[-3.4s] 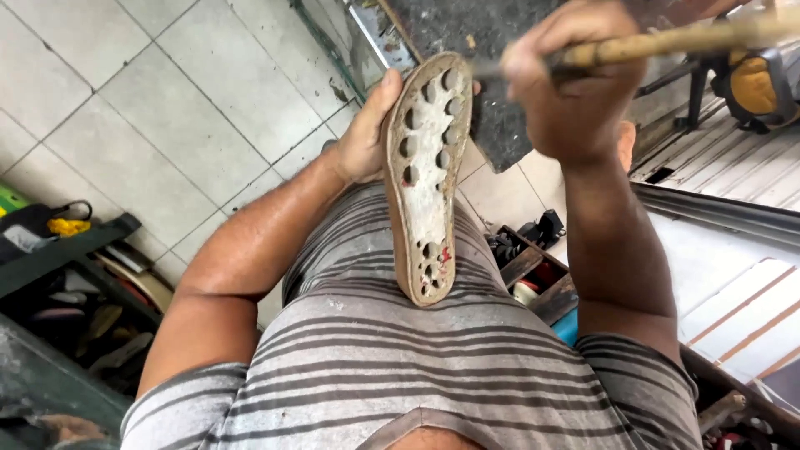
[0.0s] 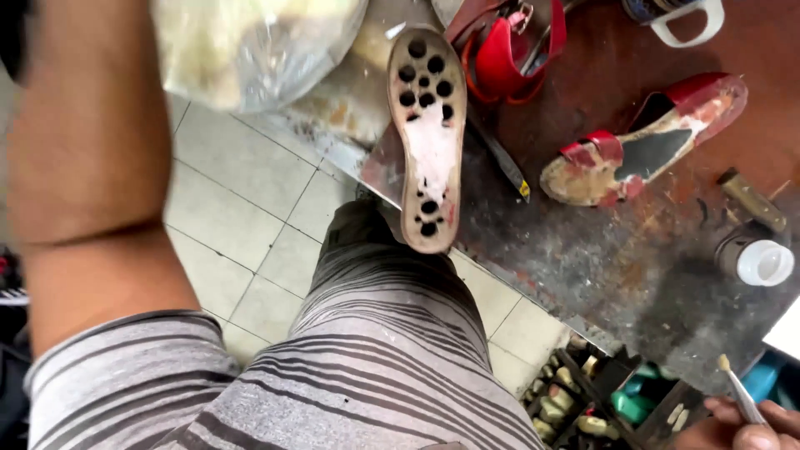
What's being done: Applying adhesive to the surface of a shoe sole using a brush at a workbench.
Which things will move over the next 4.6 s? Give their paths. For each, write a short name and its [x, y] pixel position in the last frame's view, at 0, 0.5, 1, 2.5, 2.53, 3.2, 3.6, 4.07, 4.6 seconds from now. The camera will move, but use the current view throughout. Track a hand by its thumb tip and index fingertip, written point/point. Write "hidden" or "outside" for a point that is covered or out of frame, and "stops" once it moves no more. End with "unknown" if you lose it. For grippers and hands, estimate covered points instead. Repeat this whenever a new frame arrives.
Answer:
tan wedge shoe sole with holes and pinkish patch: [429, 140] [429, 140] [401, 151] [550, 316] [555, 318] [644, 379] [651, 380] [635, 364] [634, 365]

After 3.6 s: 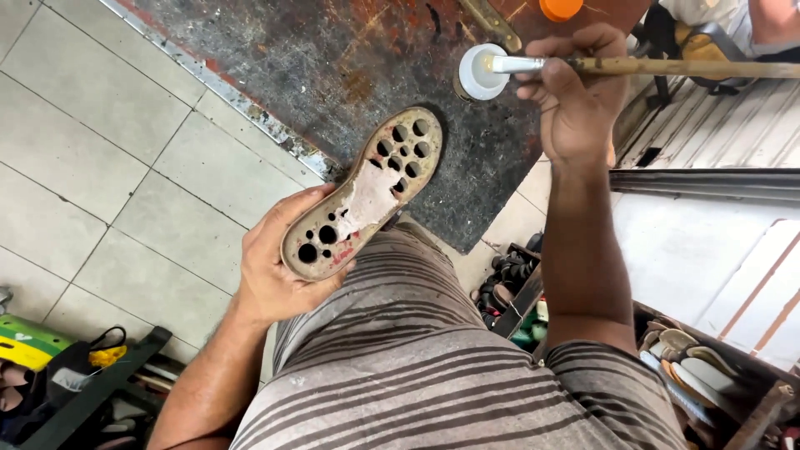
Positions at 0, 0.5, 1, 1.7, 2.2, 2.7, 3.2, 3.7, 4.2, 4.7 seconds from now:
long wooden-handled glue brush: [644, 66] [544, 171] [553, 200] [550, 171] [499, 147] [432, 303] [527, 157] [552, 158] [433, 337] [556, 169]
left hand: [351, 261]/[318, 192] [344, 259]/[311, 195] [344, 260]/[305, 196] [344, 263]/[301, 194] [342, 264]/[303, 197] [351, 262]/[301, 196] [345, 261]/[300, 196] [346, 264]/[301, 196] [339, 257]/[307, 195] [347, 257]/[296, 194]
right hand: [550, 61]/[571, 48] [492, 157]/[476, 170] [428, 133]/[434, 139] [432, 128]/[438, 134] [395, 145]/[411, 139] [321, 248]/[333, 252] [424, 126]/[436, 130] [429, 117]/[442, 121] [314, 265]/[332, 264] [429, 125]/[437, 133]

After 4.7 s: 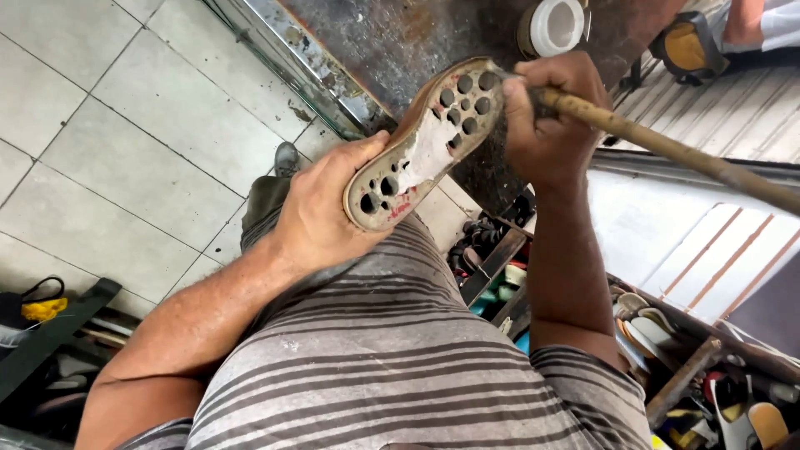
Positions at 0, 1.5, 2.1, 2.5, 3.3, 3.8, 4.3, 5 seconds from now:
tan wedge shoe sole with holes and pinkish patch: [428, 145] [424, 126] [430, 121] [430, 129] [424, 120] [417, 141] [395, 256] [381, 247]
long wooden-handled glue brush: [652, 141] [765, 41] [574, 169] [594, 133] [573, 156] [637, 147] [688, 229] [670, 169]
left hand: [409, 215]/[373, 141] [388, 199]/[359, 121] [404, 194]/[371, 122] [395, 184]/[365, 121] [399, 189]/[372, 123] [407, 196]/[370, 96] [369, 170]/[434, 114] [369, 141]/[417, 104]
right hand: [512, 80]/[525, 90] [629, 22]/[659, 9] [450, 156]/[473, 154] [464, 118]/[492, 123] [427, 141]/[449, 142] [447, 122]/[478, 115] [464, 201]/[488, 196] [463, 175]/[488, 177]

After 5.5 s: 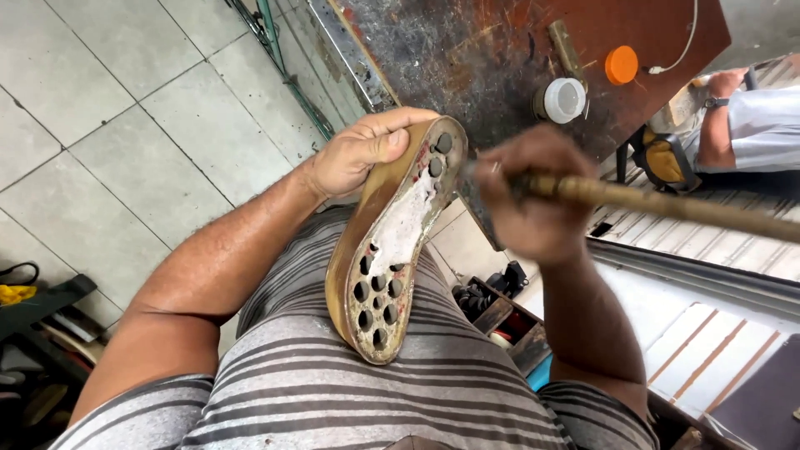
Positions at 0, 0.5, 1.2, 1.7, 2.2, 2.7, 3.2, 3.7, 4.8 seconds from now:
tan wedge shoe sole with holes and pinkish patch: [396, 235] [396, 232] [387, 233] [400, 231] [459, 187] [438, 158] [459, 146] [457, 149] [452, 153]
long wooden-handled glue brush: [638, 200] [592, 208] [590, 200] [601, 268] [740, 116] [723, 131] [638, 167] [616, 164] [629, 103]
left hand: [407, 139]/[446, 125] [412, 139]/[446, 128] [398, 145]/[431, 130] [416, 147]/[446, 133] [428, 167]/[463, 136] [393, 131]/[443, 158] [414, 122]/[467, 138] [412, 126]/[457, 133] [411, 127]/[454, 133]
right hand: [478, 174]/[501, 179] [458, 194]/[490, 201] [474, 191]/[485, 196] [497, 216]/[479, 209] [607, 97]/[620, 91] [633, 103]/[651, 100] [631, 176]/[618, 158] [508, 125]/[531, 134] [541, 86]/[566, 87]

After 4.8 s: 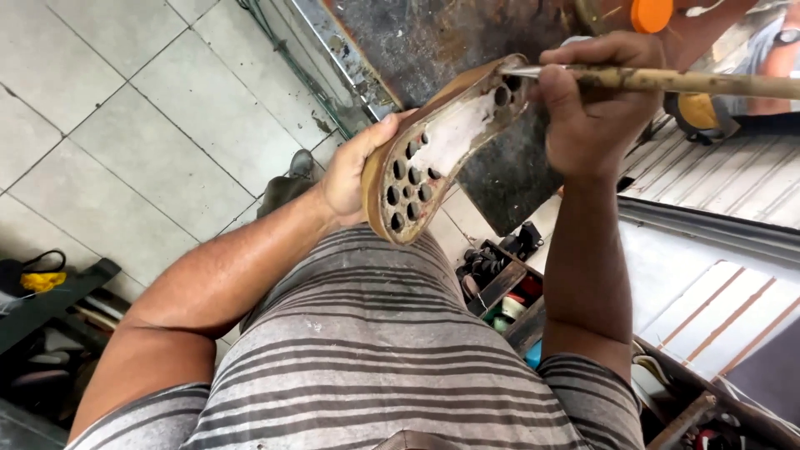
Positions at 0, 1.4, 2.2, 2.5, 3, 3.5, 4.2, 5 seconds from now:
tan wedge shoe sole with holes and pinkish patch: [444, 141] [447, 137] [487, 163] [492, 156] [480, 160] [467, 150] [452, 146] [464, 132]
long wooden-handled glue brush: [652, 80] [605, 220] [629, 323] [637, 330] [642, 233] [663, 142] [646, 175] [706, 132]
left hand: [395, 117]/[447, 116] [402, 123]/[448, 121] [466, 171]/[462, 125] [476, 176]/[466, 123] [458, 161]/[459, 124] [443, 136]/[458, 118] [438, 118]/[453, 109] [427, 97]/[477, 107]
right hand: [544, 61]/[575, 62] [463, 152]/[491, 157] [501, 190]/[541, 213] [512, 183]/[546, 208] [537, 192]/[590, 185] [531, 124]/[580, 116] [501, 136]/[526, 128] [577, 80]/[598, 84]

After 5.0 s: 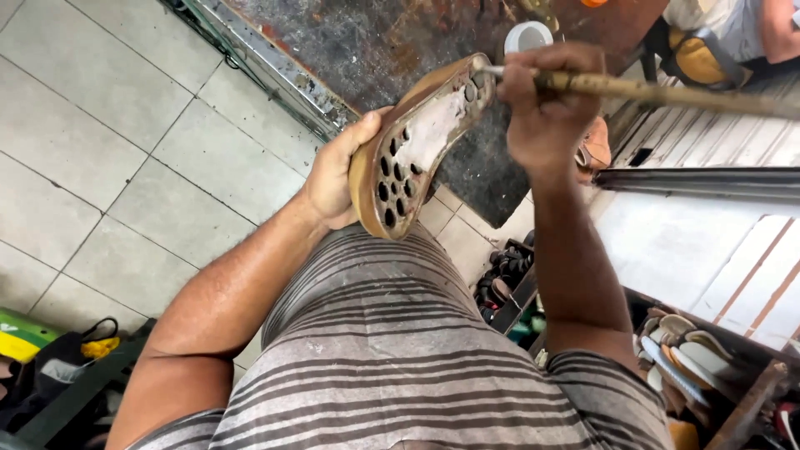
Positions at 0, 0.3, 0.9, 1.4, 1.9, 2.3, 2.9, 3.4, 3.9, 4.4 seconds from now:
tan wedge shoe sole with holes and pinkish patch: [422, 140] [417, 137] [417, 119] [400, 111] [403, 120] [412, 122] [404, 125] [412, 120] stops
long wooden-handled glue brush: [644, 93] [582, 161] [689, 110] [695, 11] [679, 59] [539, 134] [564, 194] [507, 184] [595, 176] [494, 188]
left hand: [376, 116]/[433, 115] [366, 108]/[430, 113] [349, 92]/[429, 112] [304, 110]/[368, 98] [315, 117]/[364, 97] [319, 114]/[375, 97] stops
right hand: [511, 71]/[532, 70] [462, 132]/[479, 122] [620, 85]/[608, 88] [560, 37]/[569, 26] [615, 40]/[616, 49] [494, 144]/[488, 134] [424, 103]/[436, 106] [378, 178]/[386, 178] [461, 100]/[476, 104] [376, 192]/[383, 195]

